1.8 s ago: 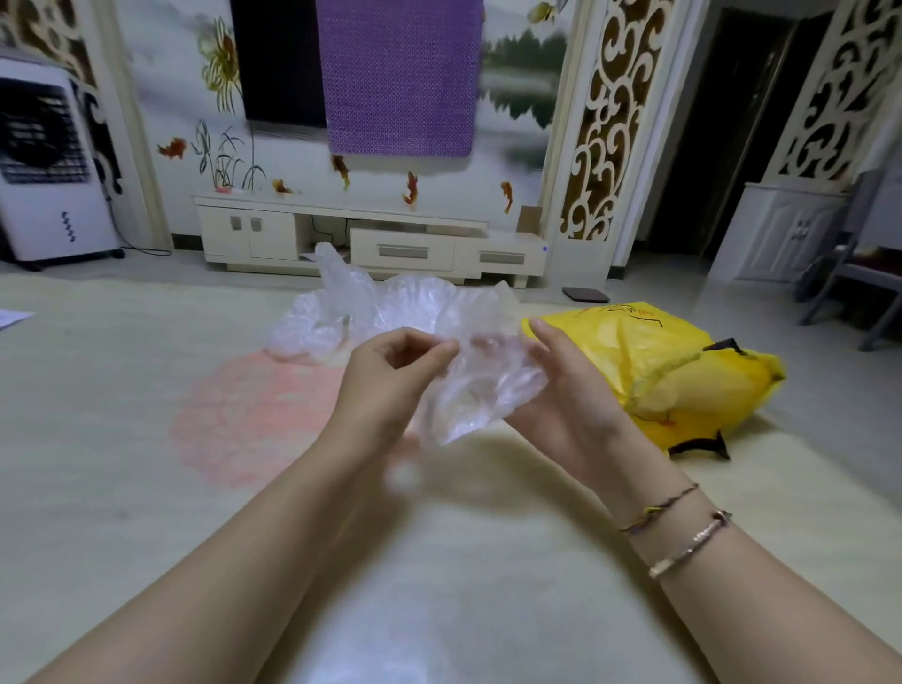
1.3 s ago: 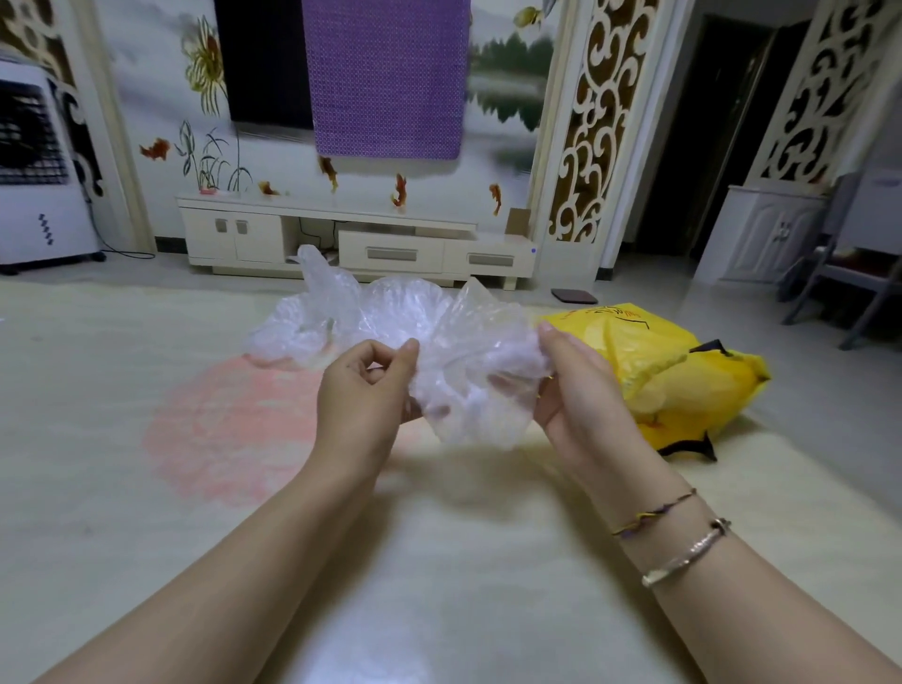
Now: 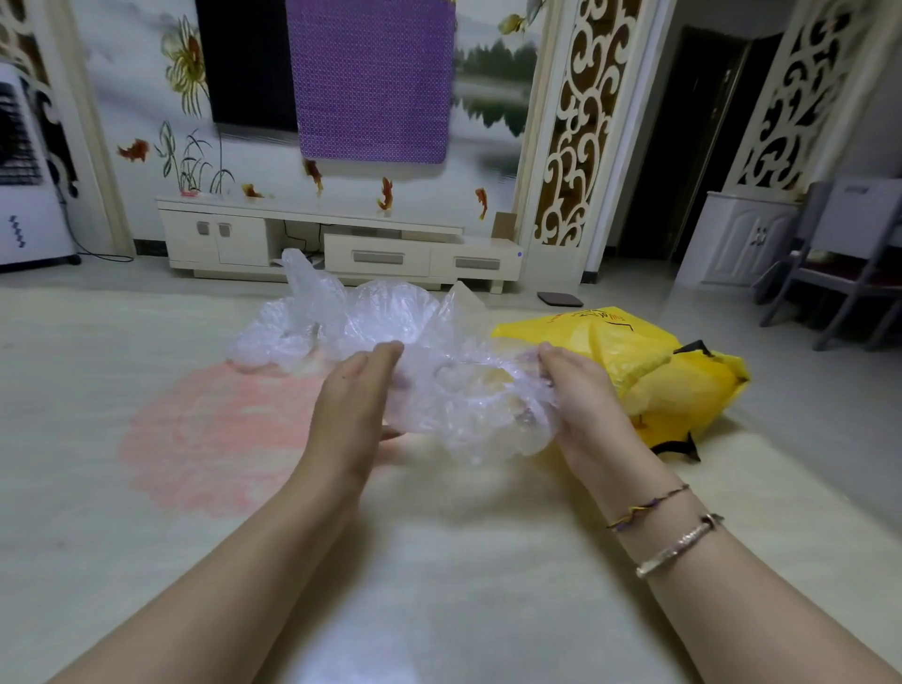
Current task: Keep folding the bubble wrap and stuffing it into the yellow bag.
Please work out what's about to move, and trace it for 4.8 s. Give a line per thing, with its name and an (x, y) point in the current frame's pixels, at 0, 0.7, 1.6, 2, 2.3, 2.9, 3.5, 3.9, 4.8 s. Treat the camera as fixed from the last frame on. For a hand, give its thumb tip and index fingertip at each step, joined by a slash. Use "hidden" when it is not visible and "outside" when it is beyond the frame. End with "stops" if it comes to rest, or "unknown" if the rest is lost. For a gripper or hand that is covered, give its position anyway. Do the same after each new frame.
clear crinkled plastic wrap: (472, 402) (420, 415) (424, 454) (430, 457) (428, 416) (416, 445) (456, 448) (445, 461) (412, 434)
left hand: (393, 336)/(399, 375) (399, 352)/(380, 364) (406, 452)/(395, 444) (425, 485)/(391, 438) (385, 410)/(374, 423) (343, 406)/(335, 407) (442, 425)/(437, 406) (439, 452)/(418, 433) (400, 411)/(409, 407)
right hand: (535, 347)/(516, 362) (483, 386)/(485, 385) (439, 470)/(457, 447) (482, 451)/(473, 444) (490, 396)/(497, 435) (474, 416)/(494, 405) (462, 422)/(479, 415) (460, 471)/(493, 462) (440, 451)/(431, 436)

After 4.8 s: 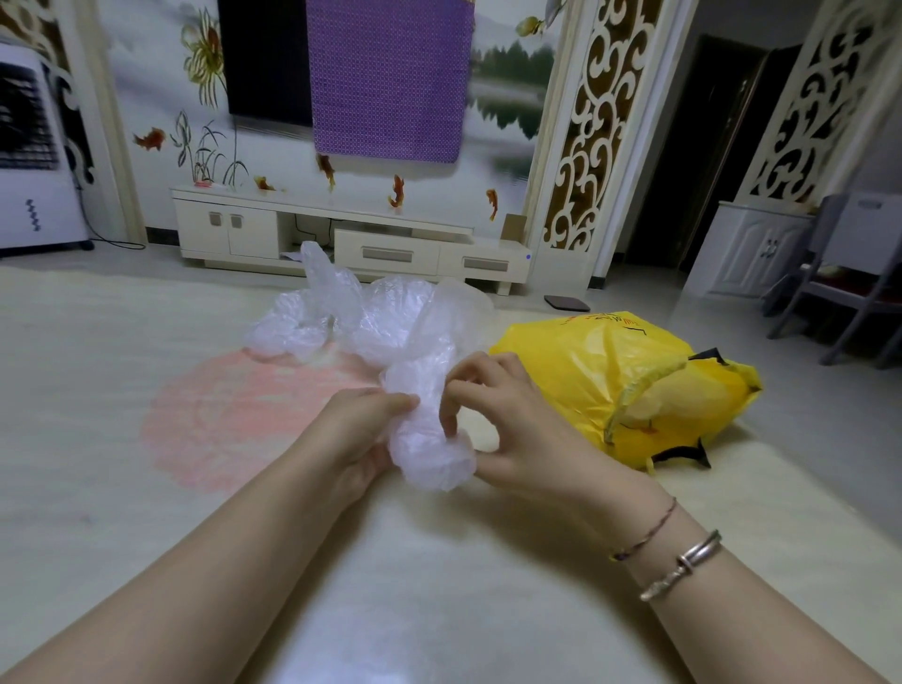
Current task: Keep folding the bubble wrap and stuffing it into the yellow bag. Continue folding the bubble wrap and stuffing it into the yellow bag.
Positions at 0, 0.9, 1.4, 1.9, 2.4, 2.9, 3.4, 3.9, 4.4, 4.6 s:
clear crinkled plastic wrap: (427, 427) (441, 421) (439, 437) (444, 421) (432, 431) (490, 382) (670, 435) hidden hidden hidden
left hand: (414, 404)/(423, 401) (433, 428)/(414, 408) (419, 419)/(414, 404) (440, 441)/(430, 413) (404, 421)/(419, 429) (426, 371)/(434, 377) (643, 459)/(651, 452) (590, 437)/(616, 431) (552, 413)/(584, 406) (463, 362)/(492, 348)
right hand: (455, 444)/(446, 429) (458, 415)/(475, 439) (455, 469)/(434, 430) (460, 428)/(463, 410) (448, 417)/(448, 403) (529, 384)/(508, 379) (700, 438)/(684, 435) (582, 398)/(588, 400) (694, 445)/(651, 439) (656, 401)/(617, 400)

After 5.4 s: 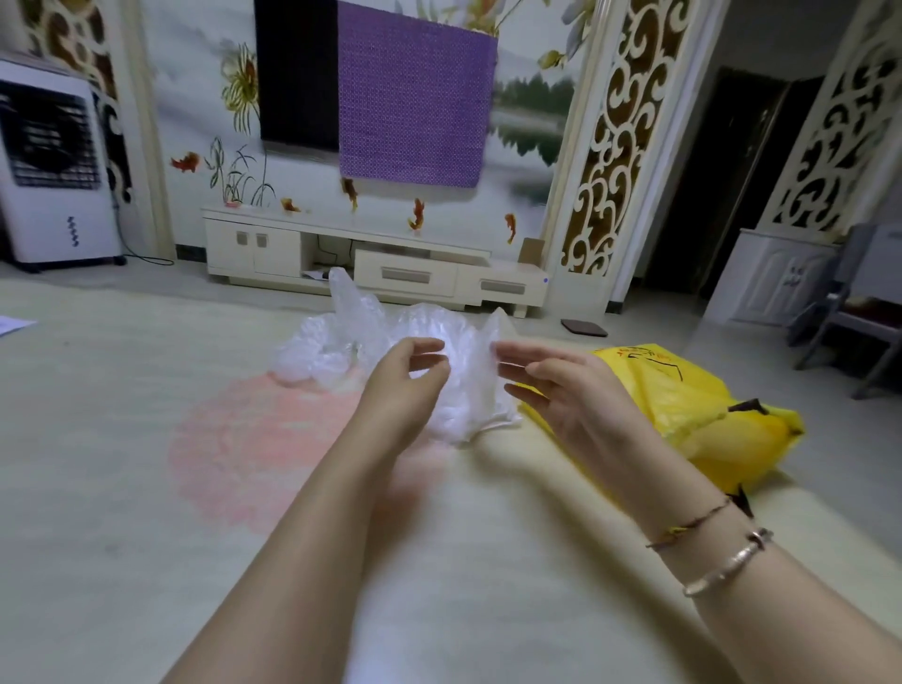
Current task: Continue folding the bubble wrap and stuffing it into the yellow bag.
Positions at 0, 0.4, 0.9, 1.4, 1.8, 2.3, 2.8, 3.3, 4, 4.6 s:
clear crinkled plastic wrap: (476, 369) (530, 409) (517, 403) (523, 433) (557, 488) (489, 446) (495, 424) (484, 458) (502, 483) (492, 451)
left hand: (445, 366)/(450, 342) (518, 391)/(525, 385) (512, 366)/(516, 371) (468, 377)/(476, 397) (486, 329)/(500, 387) (471, 355)/(469, 355) (419, 349)/(410, 362) (416, 397)/(382, 384) (469, 492)/(463, 474) (440, 434)/(442, 458)
right hand: (529, 377)/(494, 351) (522, 392)/(509, 358) (527, 383)/(521, 395) (585, 351)/(586, 378) (545, 373)/(558, 390) (519, 408)/(494, 439) (551, 394)/(547, 419) (539, 423)/(546, 422) (555, 508)/(530, 462) (544, 429)/(545, 480)

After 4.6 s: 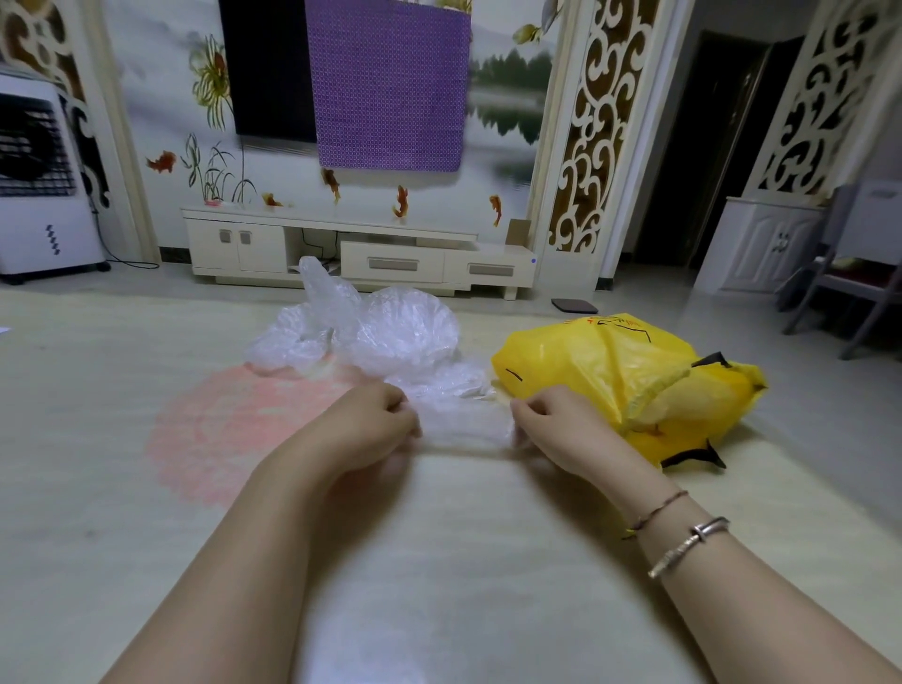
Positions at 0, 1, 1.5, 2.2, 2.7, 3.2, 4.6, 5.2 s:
clear crinkled plastic wrap: (464, 424) (477, 415) (431, 416) (444, 421) (446, 425) (451, 434) (468, 420) (618, 406)
left hand: (411, 411)/(414, 434) (490, 373)/(465, 365) (450, 374)/(455, 367) (396, 411)/(392, 371) (426, 397)/(429, 422) (437, 437)/(419, 412) (450, 408)/(432, 417) (579, 426)/(574, 427)
right hand: (512, 400)/(513, 447) (492, 394)/(523, 410) (512, 350)/(517, 358) (480, 458)/(464, 447) (457, 414)/(476, 433) (469, 436)/(442, 420) (470, 425)/(478, 416) (635, 408)/(635, 407)

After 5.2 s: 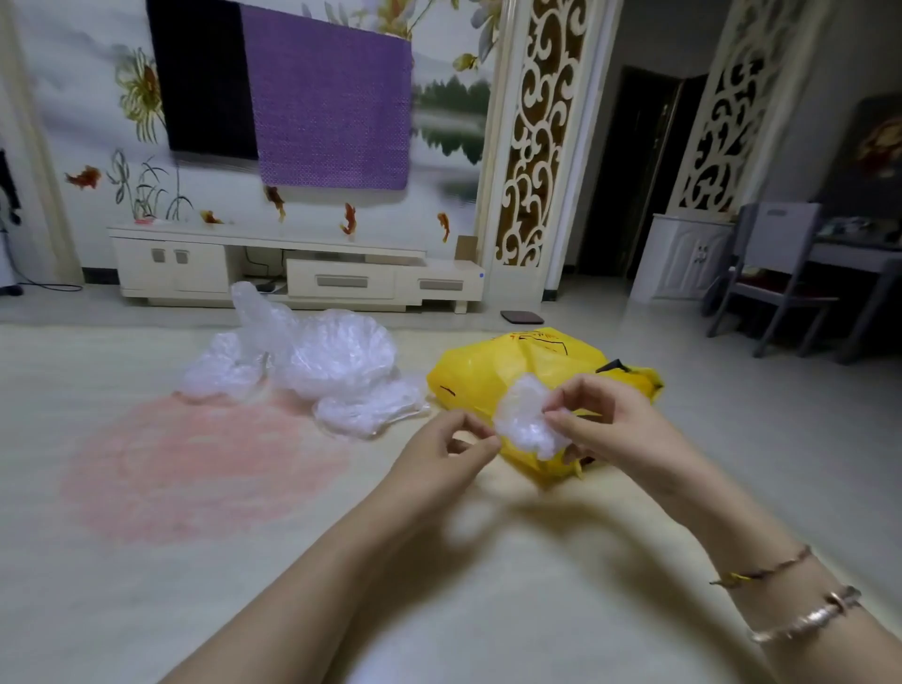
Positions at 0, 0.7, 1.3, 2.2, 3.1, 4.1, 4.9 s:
clear crinkled plastic wrap: (371, 409) (371, 409) (371, 409) (380, 406) (413, 417) (422, 411) (390, 424)
left hand: (500, 438)/(496, 439) (524, 447)/(548, 453) (431, 422)/(448, 427) (343, 423)/(354, 423) (420, 398)/(422, 391) (363, 396)/(375, 404) (341, 364)/(345, 369)
right hand: (546, 418)/(546, 418) (527, 449)/(507, 423) (601, 445)/(557, 431) (422, 394)/(400, 383) (439, 391)/(430, 350) (484, 365)/(480, 370) (434, 410)/(439, 430)

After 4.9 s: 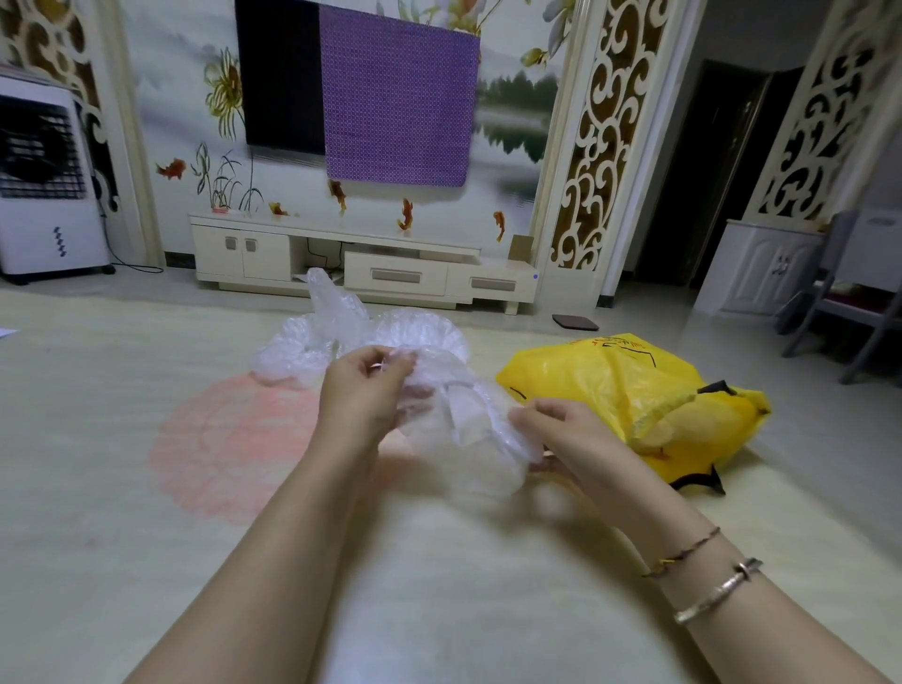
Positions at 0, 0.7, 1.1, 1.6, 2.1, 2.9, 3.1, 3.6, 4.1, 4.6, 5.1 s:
clear crinkled plastic wrap: (465, 420) (477, 472) (482, 474) (491, 481) (480, 440) (473, 447) (494, 436) (457, 430) (469, 454) (474, 453) (476, 451)
left hand: (414, 353)/(418, 359) (437, 404)/(419, 388) (467, 489)/(463, 418) (476, 494)/(470, 453) (425, 430)/(423, 444) (449, 382)/(440, 389) (535, 410)/(509, 400) (452, 410)/(450, 401) (425, 415)/(413, 385) (451, 433)/(460, 443) (454, 454)/(441, 428)
right hand: (507, 410)/(513, 431) (519, 398)/(505, 390) (520, 478)/(490, 434) (529, 507)/(504, 466) (528, 422)/(524, 458) (504, 427)/(528, 442) (528, 389)/(560, 405) (483, 451)/(490, 365) (500, 477)/(487, 468) (480, 438)/(503, 471) (485, 432)/(506, 428)

